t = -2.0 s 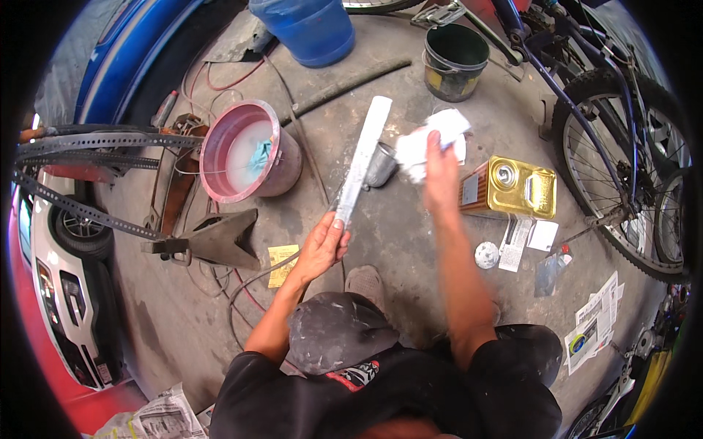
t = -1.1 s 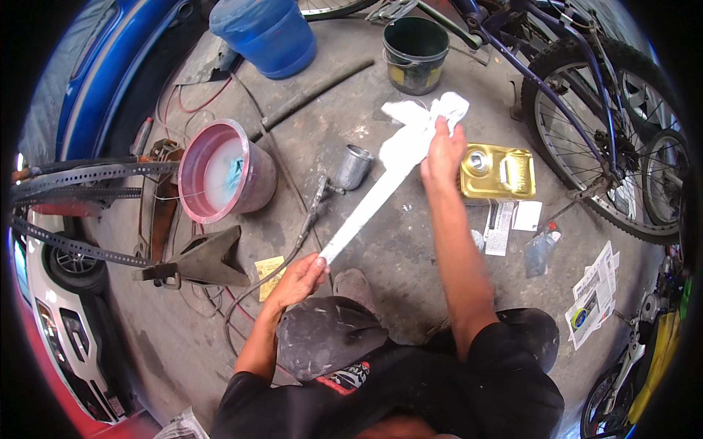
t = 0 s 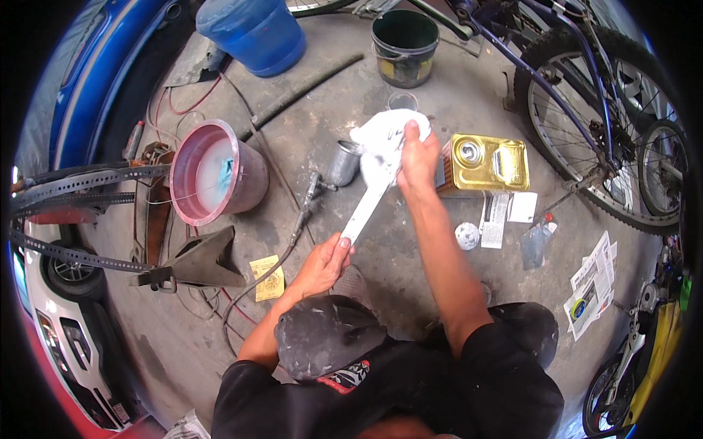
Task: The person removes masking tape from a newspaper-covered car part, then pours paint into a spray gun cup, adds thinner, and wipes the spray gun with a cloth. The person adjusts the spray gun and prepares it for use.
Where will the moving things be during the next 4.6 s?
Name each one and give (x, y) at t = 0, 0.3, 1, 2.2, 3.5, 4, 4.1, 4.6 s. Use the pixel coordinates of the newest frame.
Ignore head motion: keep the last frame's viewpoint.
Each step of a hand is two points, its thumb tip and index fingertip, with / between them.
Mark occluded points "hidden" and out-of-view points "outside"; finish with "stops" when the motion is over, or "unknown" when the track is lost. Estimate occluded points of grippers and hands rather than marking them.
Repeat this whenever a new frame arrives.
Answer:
flat metal stirring ruler: (378, 189) (352, 154) (341, 150) (282, 174) (478, 174) (472, 172) stops
white wiping cloth: (384, 143) (320, 186) (328, 189) (314, 185) (516, 143) (566, 195) (551, 225) (501, 234)
metal spray gun with cup: (335, 170) (335, 170) (335, 170) (335, 170) (335, 170) (335, 170) (335, 170) (411, 157)
left hand: (345, 237)/(348, 250) (334, 219)/(338, 232) (336, 228)/(335, 241) (239, 105)/(252, 103) (481, 107)/(466, 114) (362, 144)/(342, 127) (349, 163)/(318, 142) (358, 169)/(331, 148)
right hand: (402, 125)/(393, 126) (347, 161)/(343, 163) (337, 163)/(333, 166) (317, 185)/(320, 175) (527, 140)/(529, 120) (571, 183)/(572, 183) (552, 205)/(554, 209) (505, 219)/(506, 216)

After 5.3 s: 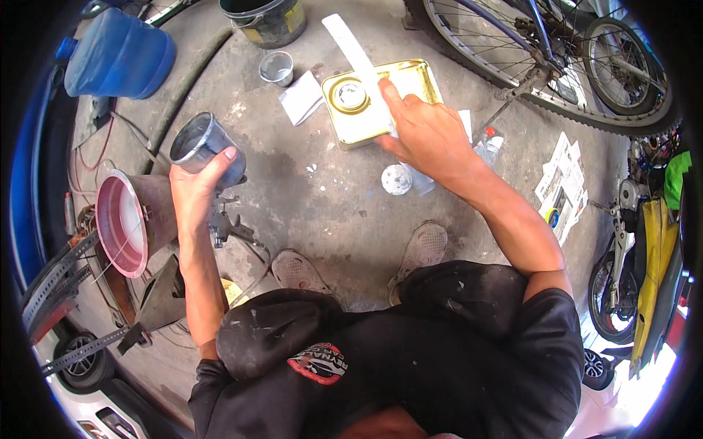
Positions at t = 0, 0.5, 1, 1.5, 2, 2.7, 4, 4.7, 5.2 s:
flat metal stirring ruler: (377, 97) (475, 133) (430, 178) stops
metal spray gun with cup: (210, 159) (256, 176) (233, 184) (222, 209) (228, 211) (224, 217) (125, 238) (149, 245) (177, 224)
gold rectangular thinner can: (380, 102) (380, 102) (380, 102) (385, 102) (373, 107) (320, 127) (364, 118) stops
left hand: (233, 154)/(221, 140) (277, 190)/(245, 162) (259, 199)/(223, 172) (262, 211)/(227, 179) (271, 212)/(240, 178) (270, 211)/(238, 179) (195, 185)/(161, 180) (179, 210)/(158, 190) (187, 216)/(174, 213)
right hand: (384, 136)/(390, 97) (466, 171)/(481, 152) (440, 160)/(466, 132) (416, 137)/(408, 81) (433, 130)/(388, 52) (346, 144)/(313, 100) (417, 213)/(430, 179) (236, 252)/(220, 228) (207, 219)/(221, 225)

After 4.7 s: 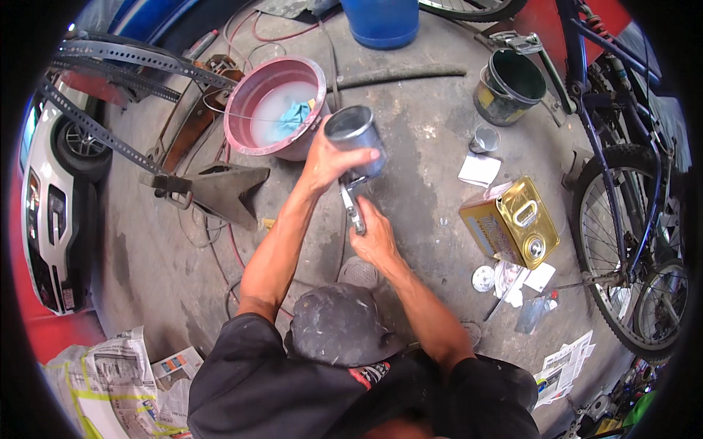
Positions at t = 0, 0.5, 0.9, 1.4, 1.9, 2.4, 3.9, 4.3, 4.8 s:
metal spray gun with cup: (355, 157) (385, 167) (393, 144) (375, 143) (376, 133) (376, 135) (367, 138) (374, 138) (390, 162)
left hand: (379, 159)/(366, 125) (347, 162)/(331, 147) (354, 202)/(354, 195) (358, 216)/(354, 222) (348, 208)/(345, 213) (326, 172)/(327, 176) (342, 128)/(325, 119) (334, 131)/(326, 124) (387, 184)/(386, 135)
right hand: (355, 225)/(359, 196) (369, 182)/(363, 195) (407, 150)/(374, 156) (383, 152)/(352, 160) (381, 139)/(348, 143) (378, 145)/(344, 152) (373, 145)/(342, 158) (368, 147)/(346, 164) (362, 198)/(381, 179)

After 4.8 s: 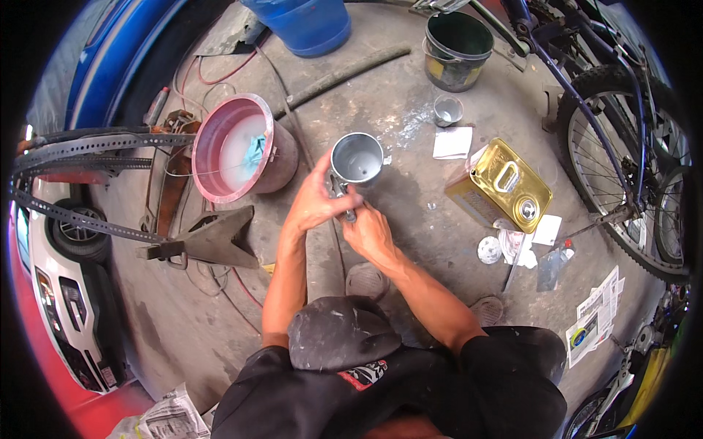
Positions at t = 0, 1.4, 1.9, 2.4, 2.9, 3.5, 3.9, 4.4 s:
metal spray gun with cup: (354, 169) (380, 189) (412, 193) (426, 198) (417, 192) (409, 162) (390, 166) (393, 165)
gold rectangular thinner can: (500, 185) (484, 168) (482, 194) (508, 198) (509, 185) (510, 150) (523, 175) (523, 175)
left hand: (356, 193)/(340, 145) (389, 211)/(377, 156) (407, 215)/(411, 167) (419, 218)/(428, 171) (411, 215)/(415, 165) (412, 186)/(409, 130) (403, 197)/(389, 135) (407, 187)/(394, 138)
right hand: (339, 212)/(353, 187) (475, 192)/(540, 152) (508, 240)/(504, 154) (515, 247)/(467, 188) (524, 235)/(487, 165) (518, 185)/(573, 123) (505, 200)/(556, 200) (480, 241)/(496, 250)

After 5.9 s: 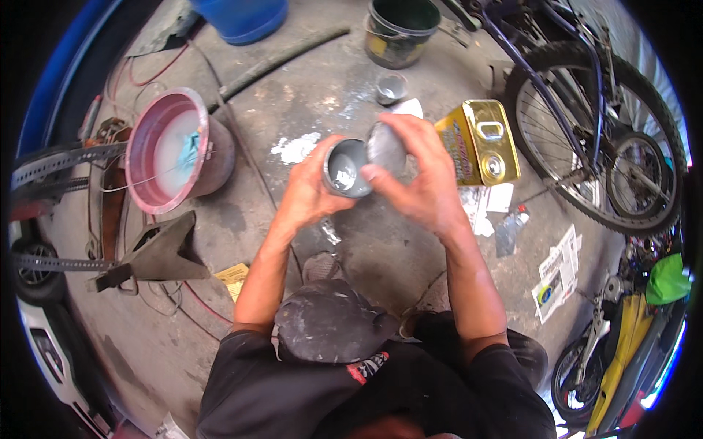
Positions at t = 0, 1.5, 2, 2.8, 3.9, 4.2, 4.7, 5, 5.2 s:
metal spray gun with cup: (346, 173) (356, 133) (401, 117) (401, 122) (310, 145) stops
round paint-stained cup lid: (384, 151) (366, 109) (446, 92) (449, 94) (313, 109) stops
left hand: (354, 200)/(345, 138) (374, 155)/(337, 88) (355, 185)/(351, 180) (374, 212)/(383, 214) (283, 179)/(290, 171) (282, 180)/(288, 175) stops
right hand: (375, 168)/(384, 118) (333, 196)/(343, 188) (372, 152)/(377, 172) (369, 151)/(370, 170) (291, 181)/(304, 201) stops

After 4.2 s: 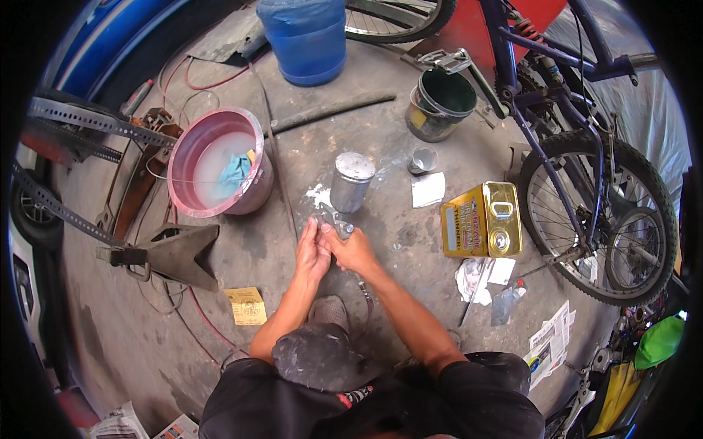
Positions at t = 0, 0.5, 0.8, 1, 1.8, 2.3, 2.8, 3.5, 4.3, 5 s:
metal spray gun with cup: (345, 196) (345, 197) (344, 199) (345, 199) (406, 183) (399, 186) (405, 193) (403, 203) (423, 186) (446, 188)
round paint-stained cup lid: (355, 166) (356, 165) (355, 167) (356, 167) (444, 159) (439, 160) (451, 181) (442, 193) (476, 167) (503, 170)
left hand: (311, 221)/(318, 218) (311, 220)/(314, 217) (311, 221)/(314, 219) (311, 222)/(315, 220) (377, 258)/(385, 260) (377, 262)/(383, 261) (379, 265)/(389, 260) (360, 182)/(374, 191) (393, 254)/(407, 268) (401, 267)/(412, 267)
right hand: (323, 225)/(331, 246) (323, 227)/(330, 248) (323, 228)/(330, 248) (323, 229)/(330, 247) (383, 200)/(378, 219) (375, 204)/(374, 222) (368, 218)/(376, 228) (367, 238)/(371, 229) (401, 208)/(391, 224) (431, 202)/(415, 215)

